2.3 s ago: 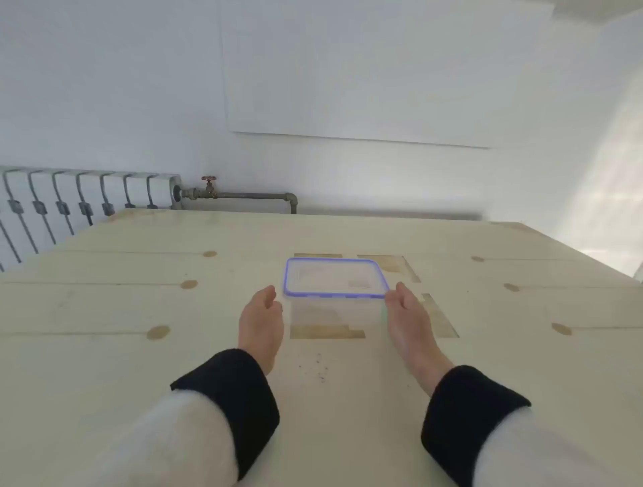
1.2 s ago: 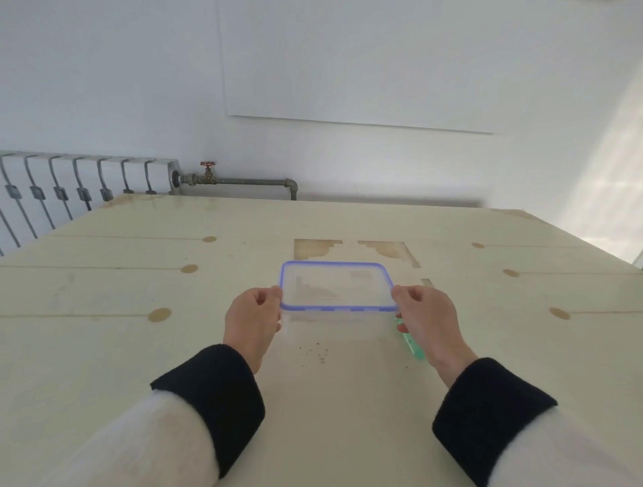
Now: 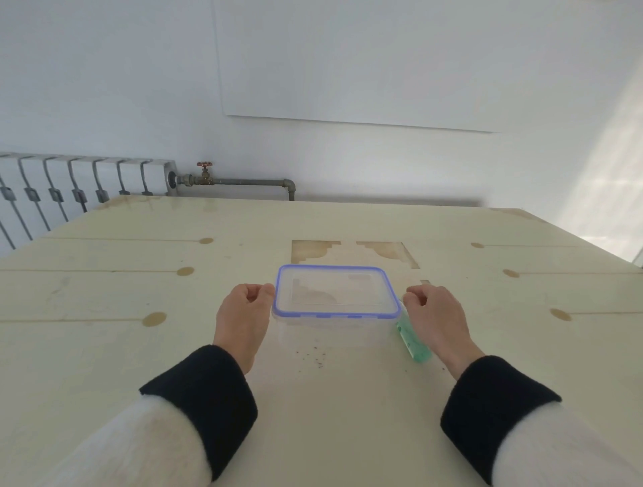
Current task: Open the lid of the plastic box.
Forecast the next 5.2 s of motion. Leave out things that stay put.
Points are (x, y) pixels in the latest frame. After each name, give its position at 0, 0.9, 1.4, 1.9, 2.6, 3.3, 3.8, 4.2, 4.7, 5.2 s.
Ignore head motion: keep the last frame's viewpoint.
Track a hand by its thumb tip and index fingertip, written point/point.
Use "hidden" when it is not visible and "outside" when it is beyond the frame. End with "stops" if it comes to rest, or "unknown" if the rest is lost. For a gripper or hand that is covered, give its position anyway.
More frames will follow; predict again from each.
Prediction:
clear lid with blue rim: (336, 291) (335, 291) (335, 291) (336, 291) (337, 291) (334, 289) (341, 299) (341, 302) stops
left hand: (264, 282)/(267, 288) (280, 284)/(283, 294) (281, 290)/(283, 292) (278, 290)/(281, 285) (282, 287)/(281, 289) (323, 323)/(321, 337) (305, 300)/(298, 313) (304, 289)/(299, 296) (305, 287)/(306, 298) (301, 299)/(305, 304)
right hand: (410, 292)/(404, 296) (389, 284)/(384, 299) (387, 287)/(383, 296) (387, 288)/(386, 297) (386, 283)/(391, 287) (340, 261)/(342, 266) (362, 276)/(377, 288) (373, 290)/(384, 305) (376, 297)/(372, 310) (370, 303)/(368, 309)

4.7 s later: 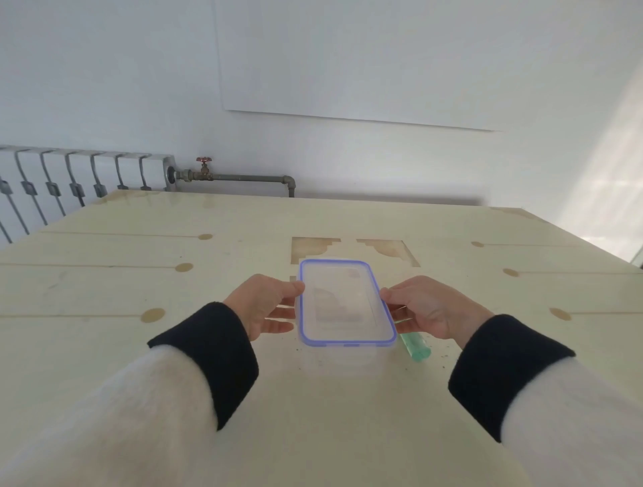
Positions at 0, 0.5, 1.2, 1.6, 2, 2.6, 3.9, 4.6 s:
clear lid with blue rim: (343, 300) (338, 300) (337, 302) (336, 300) (337, 300) (335, 296) (198, 333) (197, 344)
left hand: (306, 285)/(306, 296) (301, 297)/(306, 301) (301, 299)/(307, 301) (297, 295)/(301, 292) (304, 294)/(308, 293) (294, 287)/(297, 290) (169, 317)/(161, 310) (188, 318)/(178, 317)
right hand: (377, 295)/(372, 308) (371, 301)/(368, 307) (369, 302)/(365, 308) (369, 302)/(365, 308) (375, 301)/(383, 305) (376, 289)/(378, 294) (251, 344)/(259, 323) (249, 326)/(256, 324)

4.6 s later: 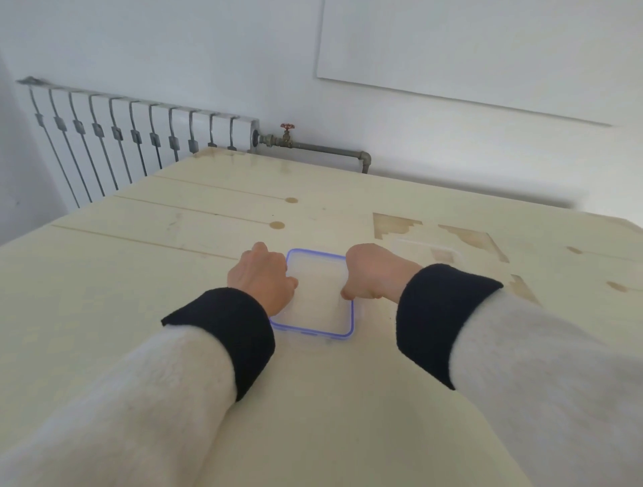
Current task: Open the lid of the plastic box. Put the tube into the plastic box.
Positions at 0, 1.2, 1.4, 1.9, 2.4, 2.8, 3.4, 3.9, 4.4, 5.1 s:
clear lid with blue rim: (315, 292) (338, 260) stops
translucent green tube: (517, 321) (517, 321) (517, 321) (523, 316) (551, 268) (546, 243) (531, 238) stops
left hand: (293, 270)/(281, 268) (495, 249)/(494, 253) (513, 260)/(511, 266) (514, 272)/(515, 277) (461, 238)/(472, 235) (483, 182)/(468, 205) (474, 177)/(446, 200) (460, 191)/(440, 199) (444, 191)/(453, 189) (432, 188)/(460, 184)
right hand: (348, 287)/(359, 286) (492, 259)/(487, 251) (498, 282)/(501, 274) (483, 316)/(504, 323) (507, 282)/(516, 280) (487, 271)/(503, 260) (465, 267)/(484, 255) (457, 266)/(477, 251) (458, 261)/(464, 251) (454, 256)/(441, 251)

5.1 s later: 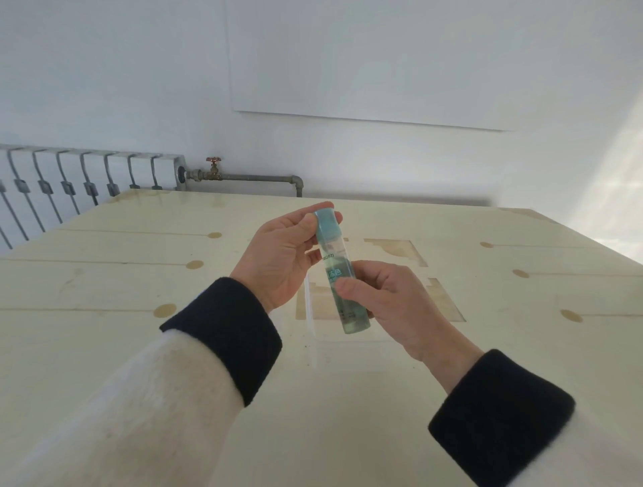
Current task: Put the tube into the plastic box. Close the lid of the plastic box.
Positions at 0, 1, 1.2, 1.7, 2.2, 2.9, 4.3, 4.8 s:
clear lid with blue rim: (225, 301) (225, 301) (225, 301) (225, 301) (225, 301) (220, 335) (213, 307) (252, 287)
translucent green tube: (341, 271) (331, 299) (329, 306) (322, 326) (319, 331) stops
left hand: (312, 215)/(336, 208) (221, 265)/(236, 255) (213, 273)/(229, 263) (213, 281)/(229, 270) (206, 282)/(220, 271) (211, 339)/(200, 308) (206, 308)/(194, 288) (219, 293)/(201, 278)
right hand: (336, 279)/(326, 275) (321, 294)/(330, 310) (316, 303)/(331, 307) (312, 317)/(329, 320) (275, 267)/(270, 252) (257, 318)/(277, 302) (264, 282)/(272, 250) (305, 262)/(312, 239)

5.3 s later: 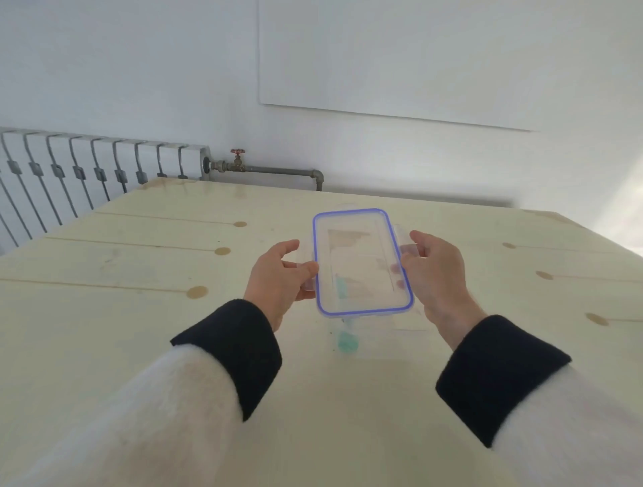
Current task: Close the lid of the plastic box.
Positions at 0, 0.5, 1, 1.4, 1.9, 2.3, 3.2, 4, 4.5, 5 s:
clear plastic box: (378, 311) (378, 311) (378, 311) (378, 311) (378, 311) (373, 311) (374, 311) (372, 310) (370, 310) (365, 301)
clear lid with blue rim: (360, 261) (380, 277) (376, 286) (375, 287) (376, 287) (377, 287) (376, 287) (375, 288) (376, 287) (370, 281)
left hand: (315, 263)/(298, 242) (335, 273)/(319, 255) (333, 277)/(317, 260) (333, 279)/(317, 264) (332, 276)/(323, 269) (349, 280)/(323, 268) (338, 279)/(327, 271) (347, 246)/(337, 236) (345, 252)/(344, 239) (328, 254)/(319, 240)
right hand: (409, 254)/(414, 230) (425, 276)/(430, 256) (417, 282)/(424, 266) (417, 284)/(424, 268) (419, 287)/(420, 270) (414, 282)/(421, 298) (408, 281)/(417, 304) (452, 292)/(435, 303) (439, 309)/(420, 323) (449, 287)/(427, 298)

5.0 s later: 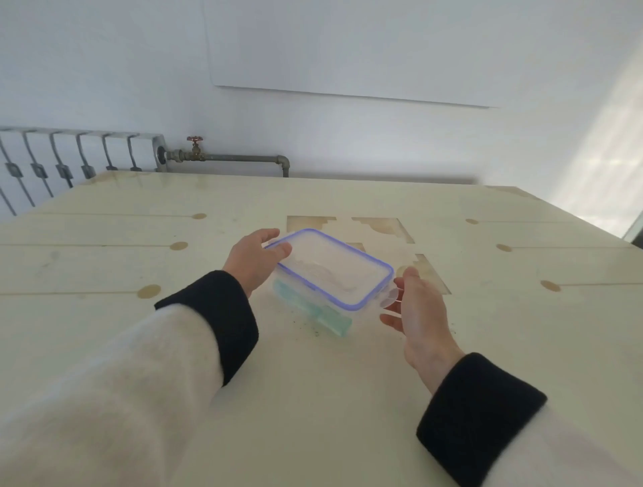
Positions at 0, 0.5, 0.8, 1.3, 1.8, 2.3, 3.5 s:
clear plastic box: (329, 287) (333, 287) (335, 287) (335, 288) (335, 287) (334, 287) (334, 267)
clear lid with blue rim: (330, 266) (332, 265) (334, 263) (334, 263) (334, 263) (333, 264) (333, 244)
translucent green tube: (311, 307) (332, 308) (339, 306) (339, 307) (339, 307) (339, 307) (339, 283)
left hand: (287, 242)/(279, 227) (283, 258)/(265, 245) (290, 264)/(267, 251) (288, 263)/(266, 251) (285, 264)/(266, 254) (284, 266)/(284, 262) (279, 245)/(280, 244)
right hand: (410, 267)/(389, 279) (409, 249)/(397, 259) (382, 255)/(392, 255) (382, 260)/(401, 254) (381, 261)/(375, 264) (381, 260)/(372, 268) (383, 242)/(384, 247)

